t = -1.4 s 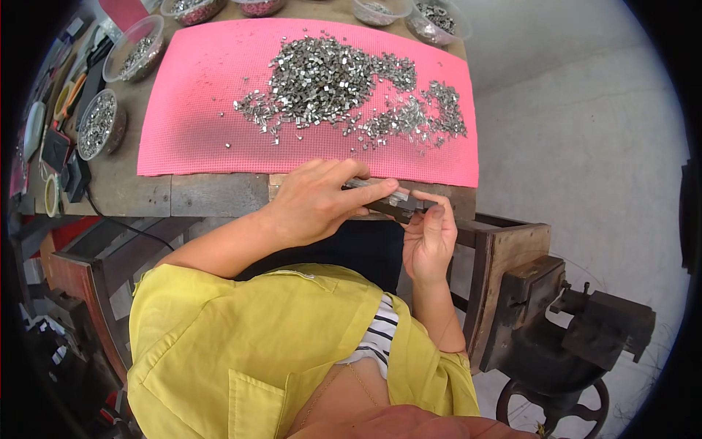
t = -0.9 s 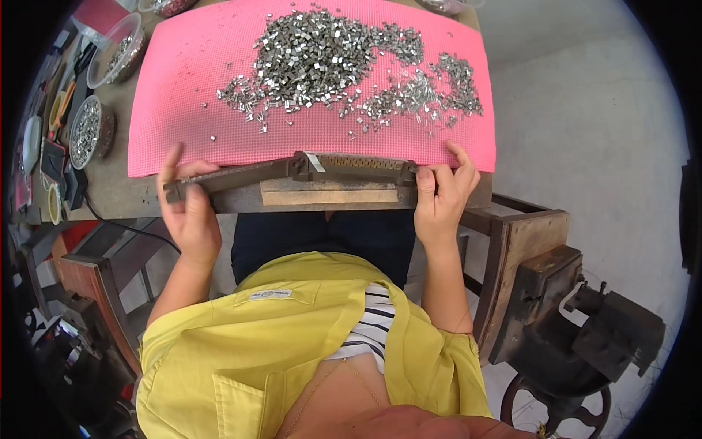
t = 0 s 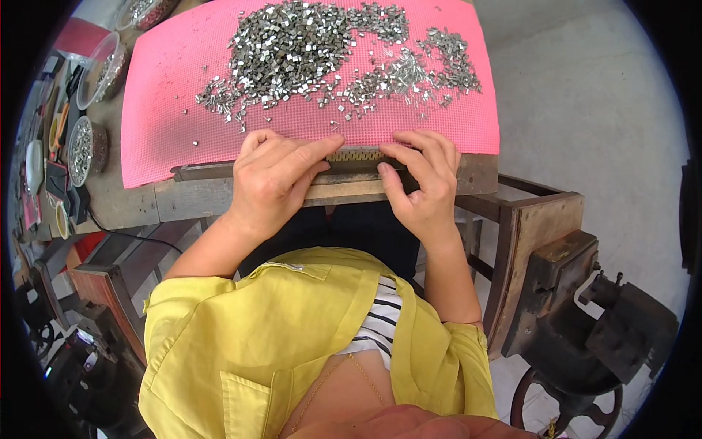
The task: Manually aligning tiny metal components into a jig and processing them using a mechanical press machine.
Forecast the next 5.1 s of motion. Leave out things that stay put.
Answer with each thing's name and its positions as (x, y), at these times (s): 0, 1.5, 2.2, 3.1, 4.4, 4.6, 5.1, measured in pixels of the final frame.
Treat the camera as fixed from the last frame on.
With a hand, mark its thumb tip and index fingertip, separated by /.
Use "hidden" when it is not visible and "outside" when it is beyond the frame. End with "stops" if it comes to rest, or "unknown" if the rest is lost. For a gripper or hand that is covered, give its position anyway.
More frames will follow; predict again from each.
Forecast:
hinged metal jig: (324, 161) (306, 166) stops
left hand: (316, 163)/(335, 137) (304, 122)/(314, 93) (329, 61)/(338, 44) (344, 48)/(354, 34) (366, 115)/(361, 110) (352, 144)/(351, 136) (358, 169)/(370, 157)
right hand: (387, 165)/(387, 149) (461, 19)/(460, 15) (435, 8)/(439, 4) (451, 28)/(447, 23) (418, 122)/(419, 119) (406, 151)/(412, 145) (393, 172)/(396, 157)

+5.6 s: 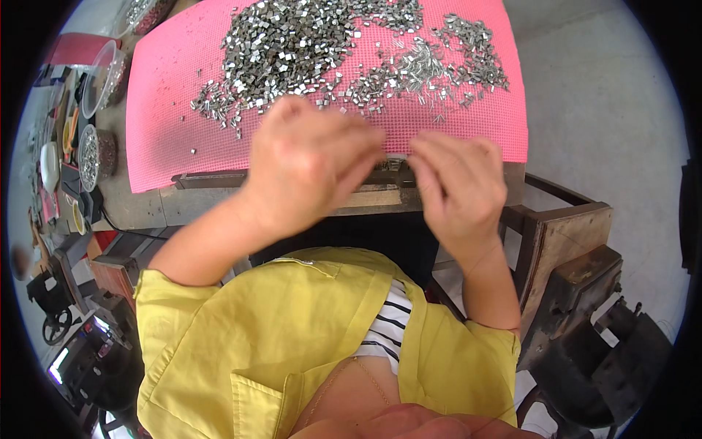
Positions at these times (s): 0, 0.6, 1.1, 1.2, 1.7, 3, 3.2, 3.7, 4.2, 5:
left hand: (362, 146)/(374, 127) (368, 41)/(363, 30) (375, 52)/(361, 45) (378, 50)/(364, 44) (374, 81)/(371, 88) (355, 168)/(362, 160) (356, 166)/(362, 158) (362, 168)/(371, 154) (262, 186)/(273, 162) (217, 132)/(179, 92)
right hand: (415, 155)/(418, 138) (397, 33)/(404, 31) (403, 39)/(403, 27) (405, 36)/(406, 26) (459, 80)/(464, 78) (384, 172)/(382, 159) (387, 173)/(382, 158) (393, 172)/(392, 149) (417, 182)/(416, 151) (408, 185)/(412, 148)

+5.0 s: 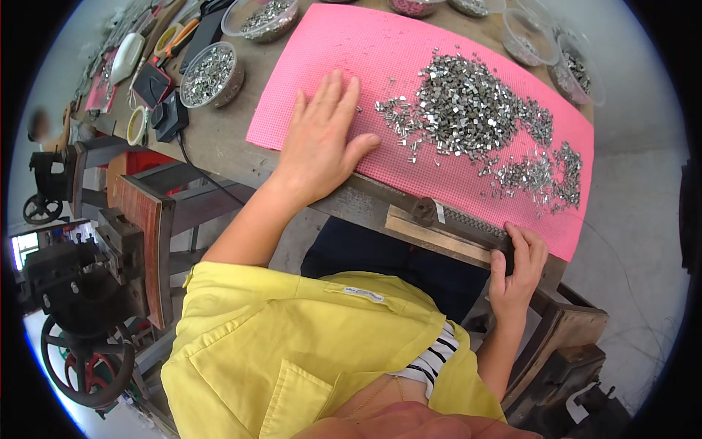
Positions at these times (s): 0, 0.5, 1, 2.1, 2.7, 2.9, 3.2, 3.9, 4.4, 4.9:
straw hand broom: hidden hidden hidden hidden (153, 44) (153, 44) (160, 36) (123, 50) (497, 185) (662, 291)
left hand: (372, 138)/(356, 82) (419, 204)/(430, 135) (434, 201)/(431, 125) (431, 142)/(430, 76) (131, 121)/(128, 118) (138, 110)/(136, 107) (147, 86)/(142, 78) (121, 100)/(119, 104) (348, 213)/(351, 187) (415, 200)/(404, 130)
right hand: (495, 251)/(510, 226) (507, 244)/(515, 224) (517, 229)/(520, 209) (514, 226)/(516, 205) (520, 211)/(523, 191) (540, 218)/(543, 201) (565, 247)/(577, 241) (562, 252)/(578, 245) (486, 103)/(573, 183) unknown

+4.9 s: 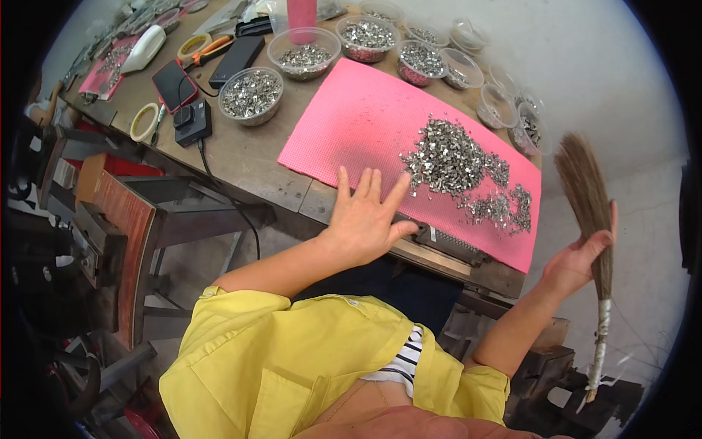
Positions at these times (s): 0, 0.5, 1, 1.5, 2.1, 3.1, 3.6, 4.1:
straw hand broom: (599, 247) (406, 178) (445, 115) (382, 173) (415, 162) (158, 68) stops
left hand: (411, 226)/(407, 172) (425, 241)/(415, 196) (423, 236)/(421, 191) (424, 239)/(420, 200) (373, 208)/(400, 188) (236, 71)/(237, 53) (224, 85)/(227, 80) (213, 94)/(222, 84)
right hand: (613, 235)/(610, 203) (400, 165)/(381, 153) (391, 100)/(383, 94) (368, 155)/(348, 141) (397, 141)/(378, 117) (476, 228)/(487, 205) (463, 239)/(474, 218) (464, 244)/(473, 227)

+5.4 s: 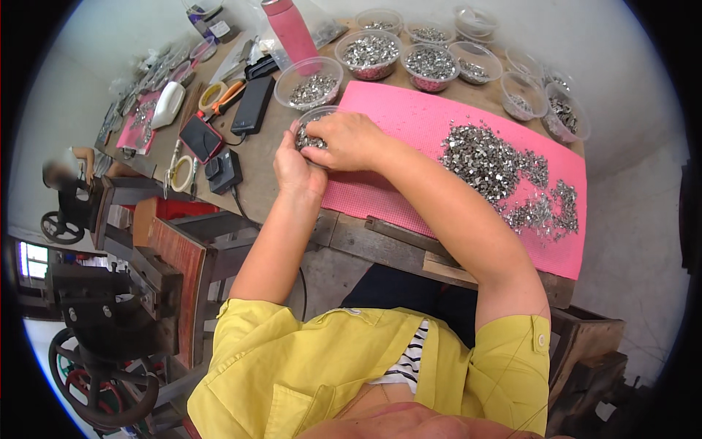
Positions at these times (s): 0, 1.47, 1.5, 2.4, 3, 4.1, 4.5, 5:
clear plastic tub full of metal pieces: (316, 132) (264, 147) (265, 147) (278, 151) stops
left hand: (283, 130)/(303, 113) (230, 153)/(237, 139) (229, 155)/(237, 140) (387, 162)/(359, 123) (403, 135)/(378, 99) (328, 80)/(300, 63) (291, 88)/(287, 90) (280, 81)/(276, 74)
right hand: (307, 152)/(314, 137) (384, 145)/(395, 142) (384, 146)/(395, 142) (407, 137)/(423, 131) (432, 108)/(433, 115) (500, 100)/(470, 115) (557, 174)/(541, 184) (582, 211)/(565, 217)

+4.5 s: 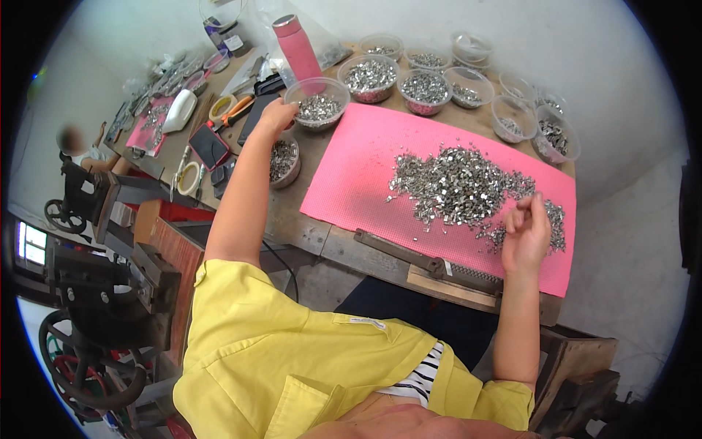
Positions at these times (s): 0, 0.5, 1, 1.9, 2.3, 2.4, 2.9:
clear plastic tub partly filled with metal pieces: (317, 104) (302, 107) (333, 137) (315, 118) (286, 95) (287, 97) (287, 109)
left hand: (291, 108)/(288, 110) (281, 102)/(278, 94) (315, 130)/(303, 106) (295, 109)/(284, 93) (262, 92)/(267, 99) (262, 94)/(265, 101) (263, 95)/(254, 91)
right hand: (539, 191)/(523, 201) (566, 226)/(548, 232) (548, 233)/(525, 244) (545, 244)/(523, 255) stops

